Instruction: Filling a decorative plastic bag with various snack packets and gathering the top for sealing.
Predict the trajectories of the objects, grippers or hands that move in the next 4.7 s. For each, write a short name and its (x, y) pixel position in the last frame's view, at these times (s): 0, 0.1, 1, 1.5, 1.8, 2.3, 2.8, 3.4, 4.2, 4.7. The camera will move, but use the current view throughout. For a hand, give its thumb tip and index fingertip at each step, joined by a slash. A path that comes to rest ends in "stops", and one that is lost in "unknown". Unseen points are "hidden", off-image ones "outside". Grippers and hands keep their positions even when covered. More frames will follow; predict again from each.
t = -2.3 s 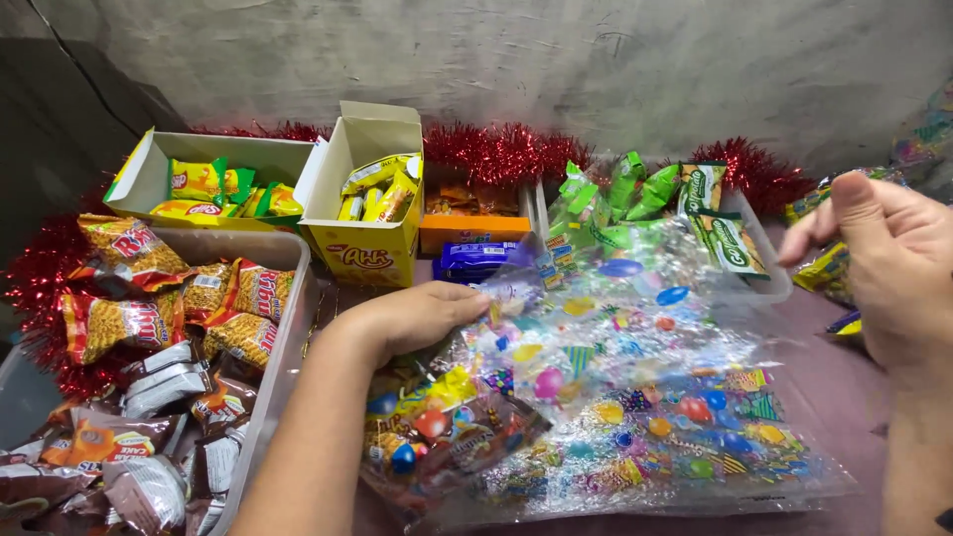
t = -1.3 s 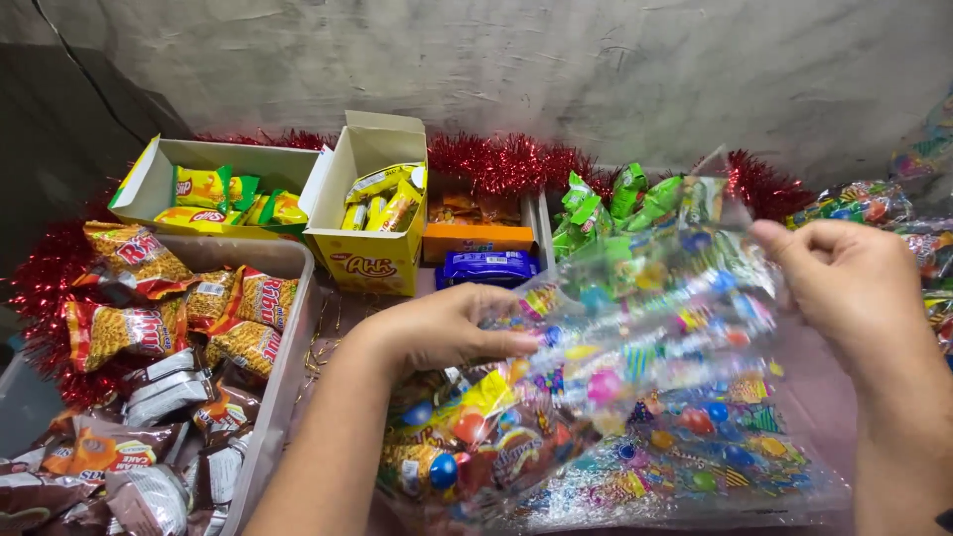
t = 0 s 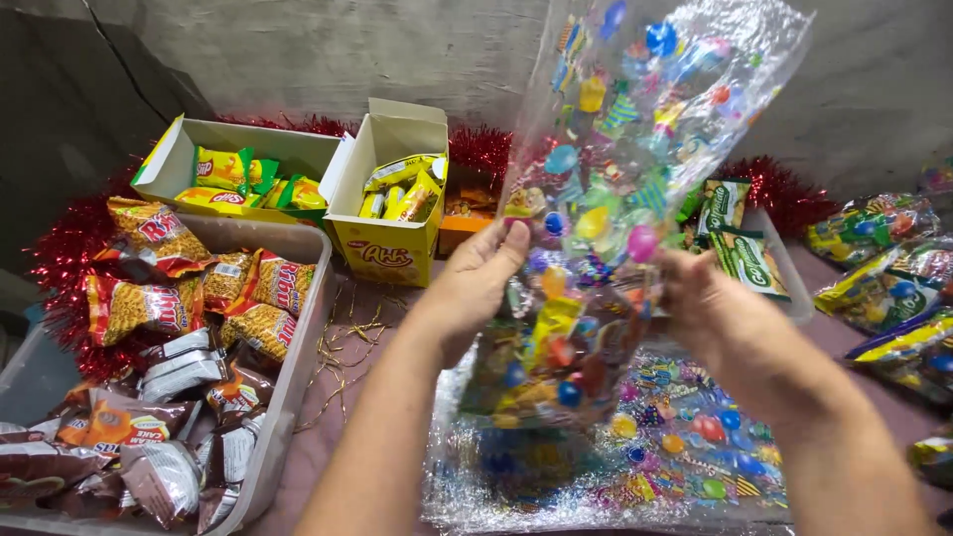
clear balloon-print bag of snacks: (603, 238) (608, 232) (629, 283) (628, 283) (644, 255) (632, 253) (600, 242) (612, 290) (622, 269) (615, 269)
left hand: (526, 228)/(546, 234) (536, 232)/(559, 223) (584, 266)/(582, 273) (557, 238)/(559, 233) (583, 262)/(583, 256) (534, 235)/(559, 256) (496, 226)/(531, 243) (522, 263)/(547, 269) (528, 262)/(528, 248) (545, 287)/(545, 280)
right hand: (703, 255)/(626, 243) (650, 272)/(627, 251) (649, 239)/(628, 255) (695, 250)/(718, 256) (755, 248)/(748, 208) (768, 232)/(751, 246) (674, 264)/(692, 253) (717, 272)/(706, 283) (736, 282)/(737, 269) (684, 324)/(689, 304)

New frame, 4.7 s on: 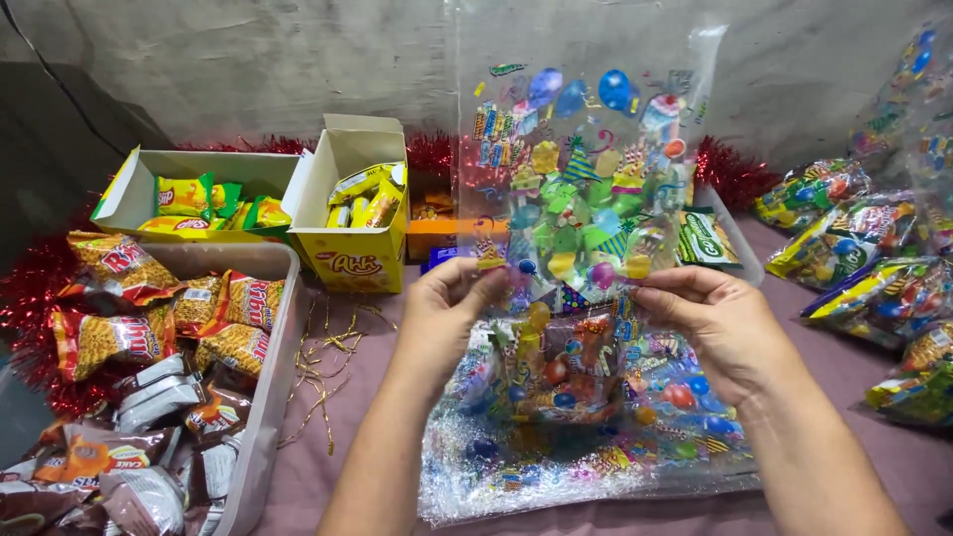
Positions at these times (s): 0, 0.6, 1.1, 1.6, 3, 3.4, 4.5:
clear balloon-print bag of snacks: (570, 253) (554, 256) (583, 255) (547, 249) (465, 291) (460, 286) (457, 279)
left hand: (505, 276)/(505, 270) (464, 244)/(471, 267) (527, 276)/(499, 246) (559, 306)/(575, 307) (408, 238)/(415, 268) (396, 244)/(407, 261) (436, 215)/(445, 258)
right hand: (641, 299)/(645, 280) (643, 278)/(640, 274) (637, 247)/(640, 251) (577, 279)/(572, 246) (555, 335)/(541, 279) (531, 345)/(516, 274) (551, 336)/(548, 263)

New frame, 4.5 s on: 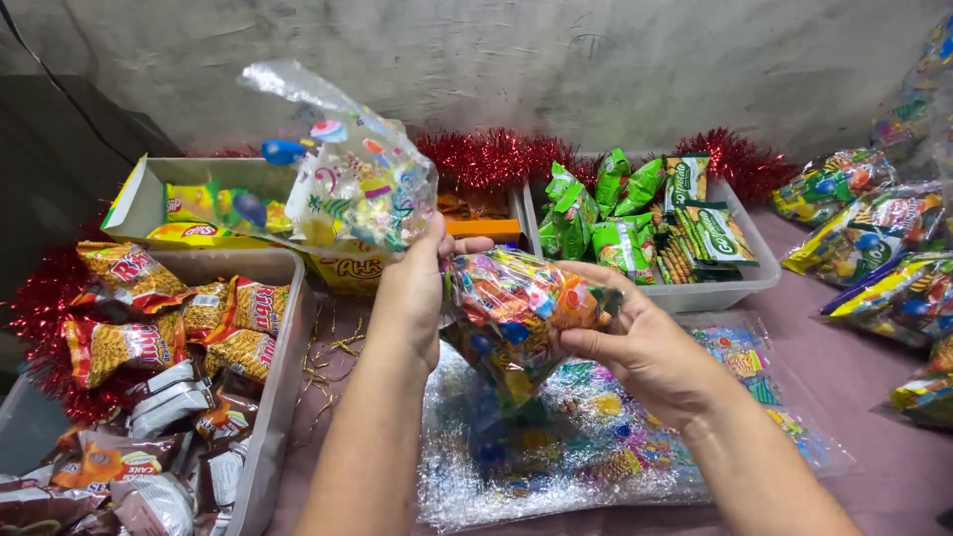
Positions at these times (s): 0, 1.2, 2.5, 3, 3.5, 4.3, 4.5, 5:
clear balloon-print bag of snacks: (462, 283) (593, 325) (587, 315) (596, 315) (608, 314) (641, 322) (648, 318) (650, 313)
left hand: (439, 218)/(449, 261) (590, 292)/(599, 309) (380, 361)/(382, 333) (346, 353)/(349, 355) (322, 354)/(318, 356) (362, 342)/(342, 333) (395, 322)/(371, 306) (397, 338)/(391, 345)
right hand: (558, 341)/(555, 264) (583, 238)/(582, 247) (583, 298)/(577, 305) (595, 298)/(585, 299) (598, 307)/(597, 305) (630, 322)/(629, 319) (638, 319)/(637, 317) (633, 313)/(633, 312)

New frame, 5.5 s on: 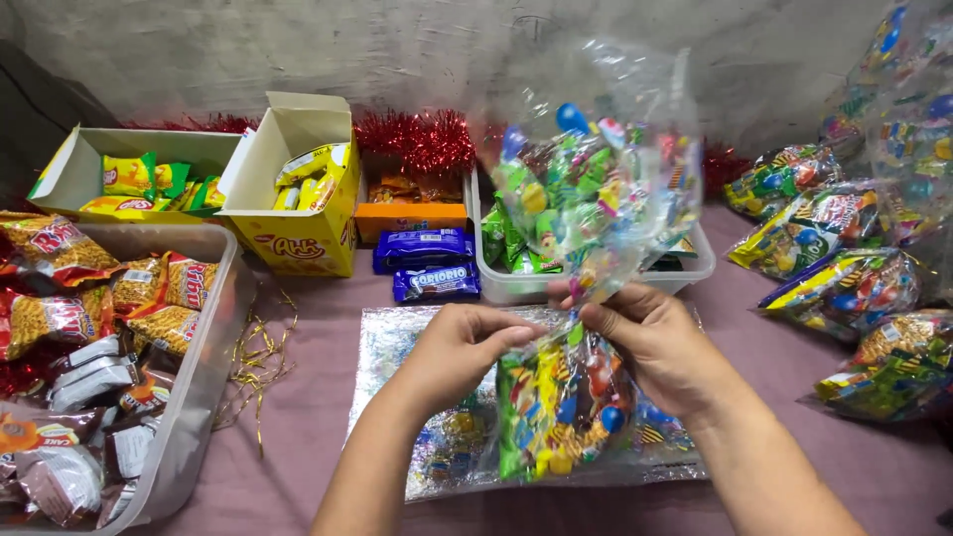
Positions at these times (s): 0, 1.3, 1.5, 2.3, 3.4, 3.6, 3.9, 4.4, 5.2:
clear balloon-print bag of snacks: (578, 320) (553, 316) (554, 312) (566, 290) (584, 282) (588, 282) (593, 280) (585, 282) (555, 284)
gold twist tie: (542, 331) (533, 329) (533, 324) (549, 296) (567, 295) hidden hidden hidden (549, 291)
left hand: (531, 330)/(541, 323) (529, 314)/(535, 307) (523, 307)/(528, 309) (526, 286)/(518, 300) (554, 294)/(561, 285) (561, 299)/(573, 289) (574, 305)/(587, 296) (574, 300)/(576, 291) (554, 300)/(537, 294)
right hand: (574, 303)/(567, 286) (542, 328)/(539, 325) (542, 324)/(537, 321) (567, 303)/(557, 292) (573, 294)/(571, 266) (576, 288)/(582, 274) (577, 285)/(583, 277) (574, 295)/(568, 289) (567, 287)/(560, 287)

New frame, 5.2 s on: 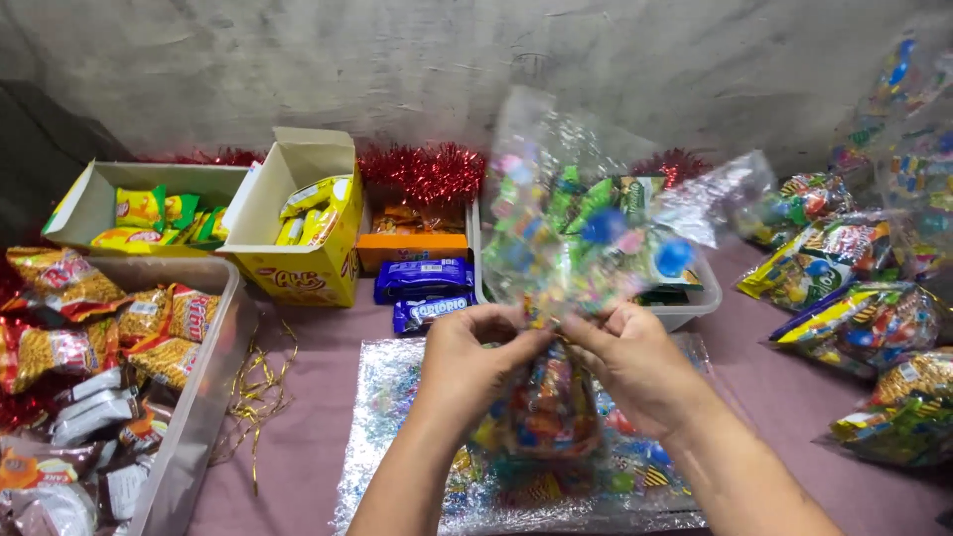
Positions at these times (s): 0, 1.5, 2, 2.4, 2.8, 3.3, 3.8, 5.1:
clear balloon-print bag of snacks: (554, 320) (536, 332) (534, 338) (542, 331) (529, 331) (525, 333) (525, 334) (542, 334)
gold twist tie: (548, 328) (539, 328) (540, 338) (545, 335) (541, 336) (537, 339) (543, 346) (554, 344)
left hand: (552, 339)/(535, 331) (538, 325)/(540, 332) (535, 333)/(504, 325) (539, 332)/(515, 314) (524, 333)/(512, 316) (519, 331)/(498, 316) (520, 342)/(505, 319) (533, 338)/(527, 341)
right hand: (567, 323)/(561, 322) (566, 329)/(557, 339) (571, 339)/(556, 343) (567, 335)/(556, 339) (564, 336)/(552, 320) (555, 345)/(547, 346) (563, 344)/(560, 351) (564, 315)/(559, 316)

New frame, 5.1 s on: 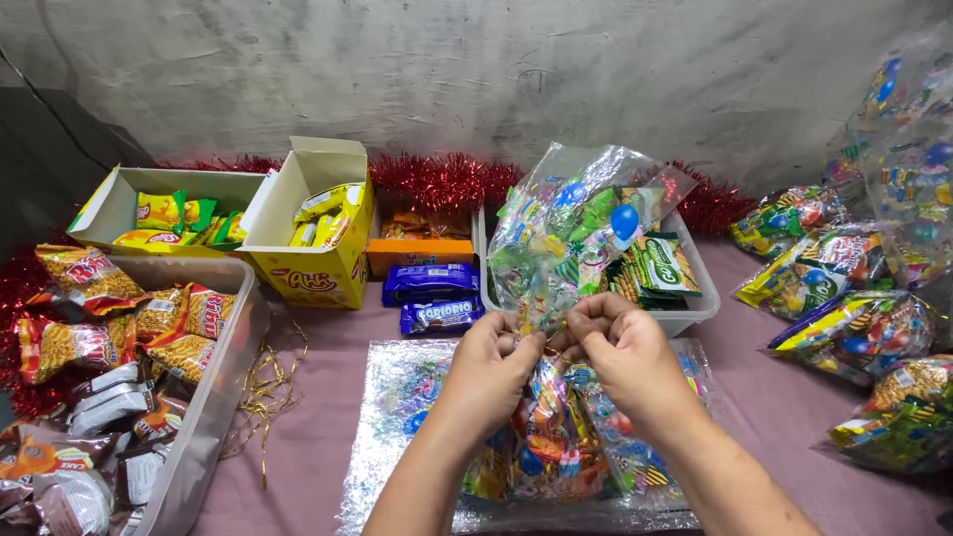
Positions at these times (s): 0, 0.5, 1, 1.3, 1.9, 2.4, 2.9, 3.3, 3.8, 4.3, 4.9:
clear balloon-print bag of snacks: (545, 335) (535, 332) (542, 335) (541, 333) (539, 332) (526, 329) (532, 329) (534, 331) (520, 327) stops
gold twist tie: (557, 345) (539, 341) (545, 341) (550, 350) (563, 355) (536, 349) (537, 345) (543, 344) (525, 347) (539, 351) (528, 355)
left hand: (536, 339)/(530, 342) (531, 325)/(536, 329) (543, 329)/(535, 323) (544, 332)/(538, 333) (538, 330)/(527, 331) (525, 327)/(520, 326) (528, 331)/(522, 327) (530, 333)/(521, 328) (514, 328)/(505, 324) (526, 334)/(515, 326) (519, 330)/(509, 328)
right hand: (566, 317)/(561, 318) (556, 346)/(539, 323) (553, 338)/(556, 346) (556, 352)/(557, 349) (562, 343)/(562, 346) (554, 349)/(543, 340) (544, 340)/(553, 358) (555, 335)/(568, 351) (531, 358)/(523, 336) (548, 351)/(554, 370) (528, 363)/(521, 347)

